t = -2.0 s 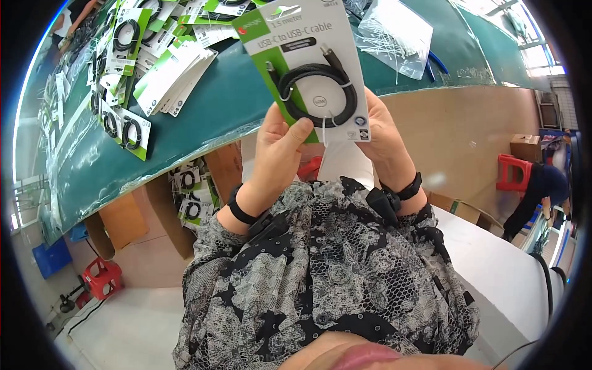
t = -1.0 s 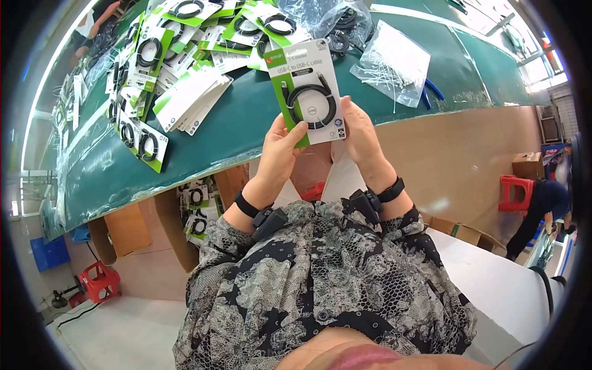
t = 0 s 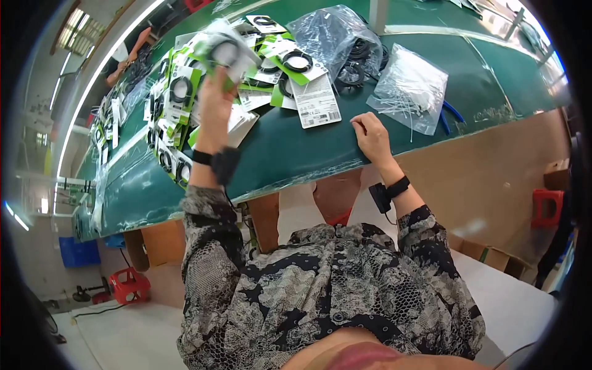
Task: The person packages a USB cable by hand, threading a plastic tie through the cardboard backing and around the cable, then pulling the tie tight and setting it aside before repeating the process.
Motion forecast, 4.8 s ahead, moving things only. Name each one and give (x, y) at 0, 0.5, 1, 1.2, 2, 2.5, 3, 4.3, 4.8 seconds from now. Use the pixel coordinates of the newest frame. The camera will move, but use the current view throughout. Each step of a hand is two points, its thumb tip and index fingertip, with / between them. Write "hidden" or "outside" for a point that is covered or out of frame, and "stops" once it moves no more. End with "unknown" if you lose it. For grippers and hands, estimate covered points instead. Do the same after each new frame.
green and white card with attached USB cable: (225, 53) (200, 72) stops
coiled black USB cable: (350, 78) (353, 73) (348, 129) (338, 138) (372, 179) (358, 177) (324, 155) (296, 177) (297, 184)
green and white cardboard backing card: hidden hidden (234, 113) (234, 113) (234, 113) (234, 113) (234, 113) (300, 176) (299, 183)
left hand: (238, 75)/(238, 75) (351, 88)/(353, 82) (324, 135)/(330, 133) (312, 148)/(317, 144) (272, 170)/(274, 157) (216, 159)/(206, 145) (211, 159)/(207, 154) (292, 184)/(293, 175) (293, 192)/(292, 180)
right hand: (357, 121)/(358, 120) (361, 119)/(360, 118) (358, 118)/(350, 116) (344, 132)/(340, 124) (376, 155)/(360, 148) (366, 163)/(346, 149) (339, 160)/(323, 150) (296, 146)/(290, 144) (291, 157)/(290, 152)

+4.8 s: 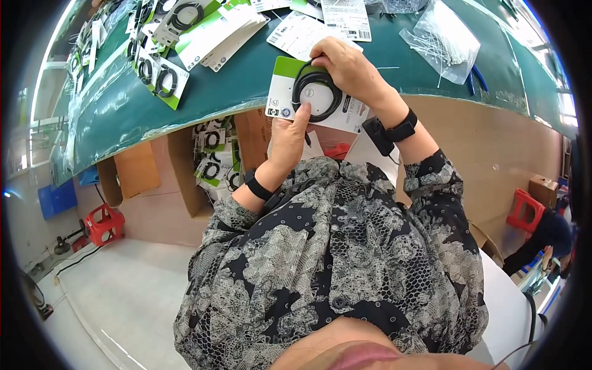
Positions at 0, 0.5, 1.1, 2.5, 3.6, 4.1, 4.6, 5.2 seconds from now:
coiled black USB cable: (316, 95) (285, 70) (299, 78) (313, 82) (344, 59) (377, 47) hidden hidden
green and white cardboard backing card: (317, 95) (290, 69) (303, 76) (316, 87) (358, 71) (398, 61) (380, 44) (384, 45)
white plastic tie: hidden hidden hidden hidden hidden (440, 102) (410, 102) (401, 98)
left hand: (308, 104)/(307, 91) (278, 85)/(290, 80) (285, 87)/(289, 79) (310, 99)/(309, 84) (343, 77)/(335, 62) (368, 63)/(370, 61) (376, 62)/(386, 66) (374, 61)/(385, 65)
right hand: (316, 61)/(315, 54) (300, 113)/(300, 99) (310, 123)/(298, 113) (336, 104)/(326, 96) (442, 73)/(449, 72) (443, 110)/(447, 105) (429, 117)/(437, 114) (420, 113)/(429, 110)

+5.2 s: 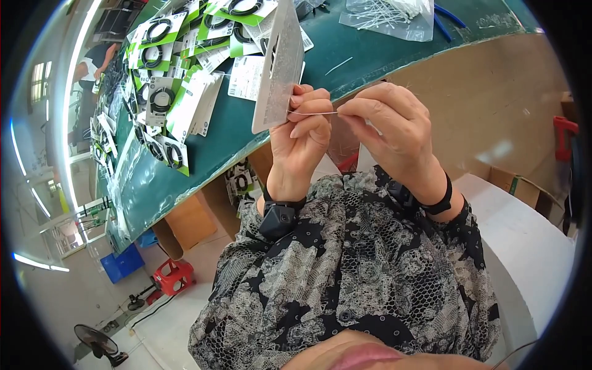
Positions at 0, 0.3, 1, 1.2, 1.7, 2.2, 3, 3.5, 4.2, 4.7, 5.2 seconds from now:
coiled black USB cable: hidden hidden hidden hidden (293, 66) (312, 61) (318, 70) (318, 76) (320, 74) (321, 80) (325, 82)
green and white cardboard backing card: (279, 67) (278, 69) (274, 69) (272, 69) (339, 70) (337, 67) (322, 73) (317, 76) (319, 73) (318, 78) (326, 84)
white plastic tie: (314, 114) (312, 113) (313, 113) (311, 119) (365, 128) (355, 123) (342, 118) (338, 120) (336, 121) (340, 125) (344, 126)
left hand: (281, 88)/(290, 87) (283, 91)/(291, 91) (278, 93)/(287, 92) (276, 94)/(286, 92) (293, 93)/(315, 81) (314, 87)/(320, 74) (315, 92)/(309, 76) (314, 96)/(304, 78) (317, 94)/(314, 80) (317, 97)/(314, 85) (321, 102)/(316, 88)
right hand: (352, 114)/(352, 108) (352, 108)/(350, 103) (353, 117)/(353, 112) (352, 123)/(352, 118) (344, 116)/(342, 103) (351, 98)/(349, 84) (351, 99)/(341, 91) (353, 103)/(334, 92) (353, 114)/(333, 110) (344, 119)/(340, 110) (347, 111)/(346, 106)

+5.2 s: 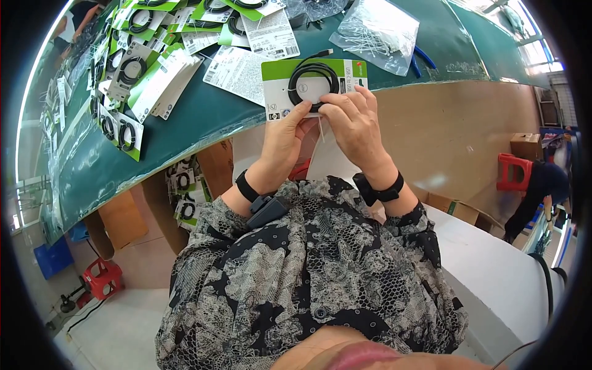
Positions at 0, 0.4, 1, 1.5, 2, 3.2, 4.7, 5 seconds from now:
coiled black USB cable: (314, 87) (315, 86) (323, 87) hidden hidden (336, 89) (327, 75) (327, 79)
green and white cardboard backing card: (314, 89) (318, 88) (323, 86) (358, 134) (362, 132) (326, 80) (312, 72) (313, 77)
white plastic tie: (321, 129) (323, 128) (326, 127) hidden hidden (336, 115) (323, 88) (328, 93)
left hand: (306, 103)/(303, 91) (308, 103)/(305, 90) (314, 107)/(312, 93) (331, 137)/(341, 125) (333, 132)/(348, 125) (314, 108)/(310, 93) (312, 93)/(305, 84) (310, 96)/(303, 88)
right hand: (327, 116)/(328, 111) (327, 121)/(326, 118) (334, 120)/(337, 120) (332, 135)/(333, 115) (335, 146)/(333, 117) (347, 123)/(353, 119) (336, 103)/(336, 95) (337, 100)/(337, 94)

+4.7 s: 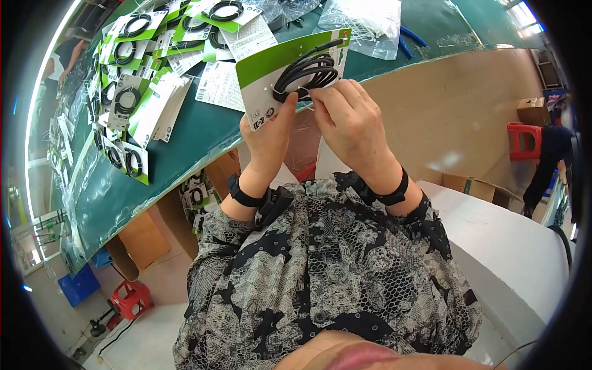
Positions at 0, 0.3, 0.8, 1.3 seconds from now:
coiled black USB cable: (306, 76) (308, 80) (304, 79) (278, 72)
white plastic tie: (304, 90) (310, 94) (303, 96) (293, 99)
left hand: (295, 96)/(287, 89) (295, 99)/(286, 92) (295, 103)/(285, 95) (276, 95)/(273, 84)
right hand: (321, 102)/(318, 95) (321, 99)/(319, 94) (320, 101)/(318, 94) (348, 88)/(352, 79)

